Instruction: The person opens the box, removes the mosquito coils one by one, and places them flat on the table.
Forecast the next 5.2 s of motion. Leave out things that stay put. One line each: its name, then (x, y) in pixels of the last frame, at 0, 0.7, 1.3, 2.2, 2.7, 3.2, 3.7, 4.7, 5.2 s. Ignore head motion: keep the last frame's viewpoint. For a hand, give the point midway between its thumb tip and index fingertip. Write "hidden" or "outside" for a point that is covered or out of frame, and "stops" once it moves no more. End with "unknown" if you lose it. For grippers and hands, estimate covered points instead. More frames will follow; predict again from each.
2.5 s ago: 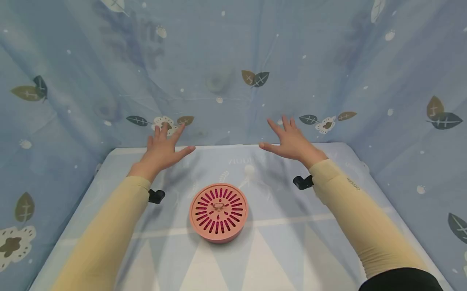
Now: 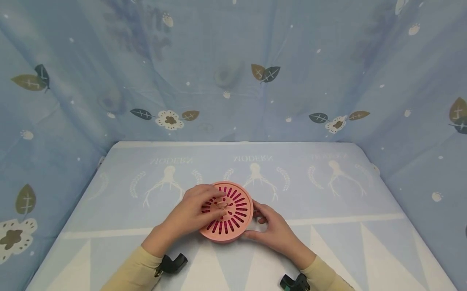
pink slotted round lid: (225, 210) (214, 198) (177, 182) (160, 189) stops
left hand: (223, 205) (212, 194) (172, 175) (157, 182) (157, 178) (178, 186) (189, 203) (202, 213) (202, 213)

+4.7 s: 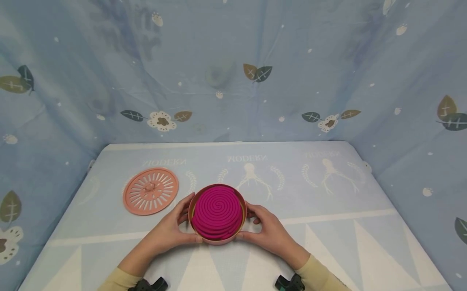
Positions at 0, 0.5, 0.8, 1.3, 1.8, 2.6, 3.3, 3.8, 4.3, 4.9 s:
right hand: (238, 218) (240, 215) (240, 200) (228, 196) (224, 198) (223, 197) (224, 198) (225, 195) (224, 203) (232, 193)

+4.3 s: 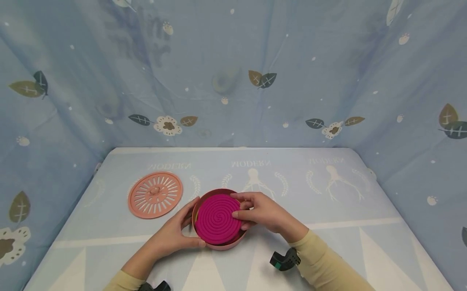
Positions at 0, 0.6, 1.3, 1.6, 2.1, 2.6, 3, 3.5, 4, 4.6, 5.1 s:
magenta spiral mosquito coil: (219, 218) (225, 208) (242, 188) (251, 180) (259, 174) stops
right hand: (229, 207) (236, 197) (255, 181) (262, 176) (269, 171) (272, 167) (273, 168) (272, 169) (278, 171) stops

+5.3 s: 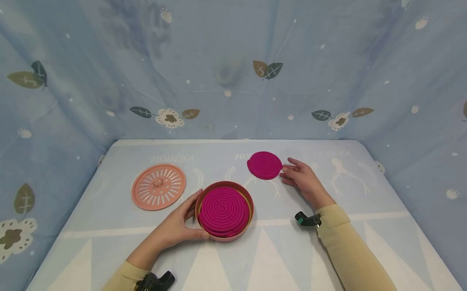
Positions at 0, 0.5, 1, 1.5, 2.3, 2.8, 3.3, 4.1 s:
right hand: (284, 164) (284, 164) (273, 167) (261, 174) (238, 183) (229, 187) stops

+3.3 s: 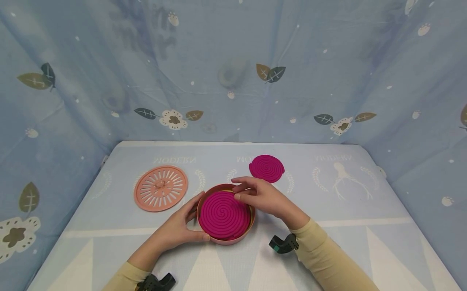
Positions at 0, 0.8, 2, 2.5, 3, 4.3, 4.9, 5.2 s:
magenta spiral mosquito coil: (223, 214) (223, 215) (224, 214) (225, 215) (224, 214) (240, 197) (264, 183) (275, 178)
right hand: (231, 191) (234, 190) (238, 197) (238, 203) (236, 204) (254, 190) (279, 178) (289, 174)

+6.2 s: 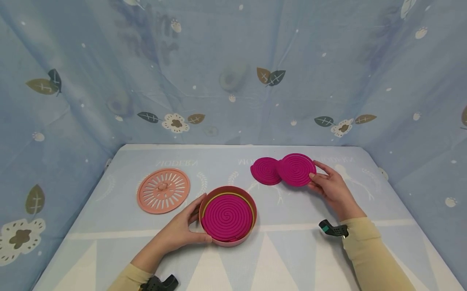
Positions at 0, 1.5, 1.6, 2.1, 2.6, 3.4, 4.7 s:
magenta spiral mosquito coil: (296, 170) (306, 170) stops
right hand: (310, 168) (320, 169) (320, 169) (321, 169) (323, 168) (324, 167) (296, 169)

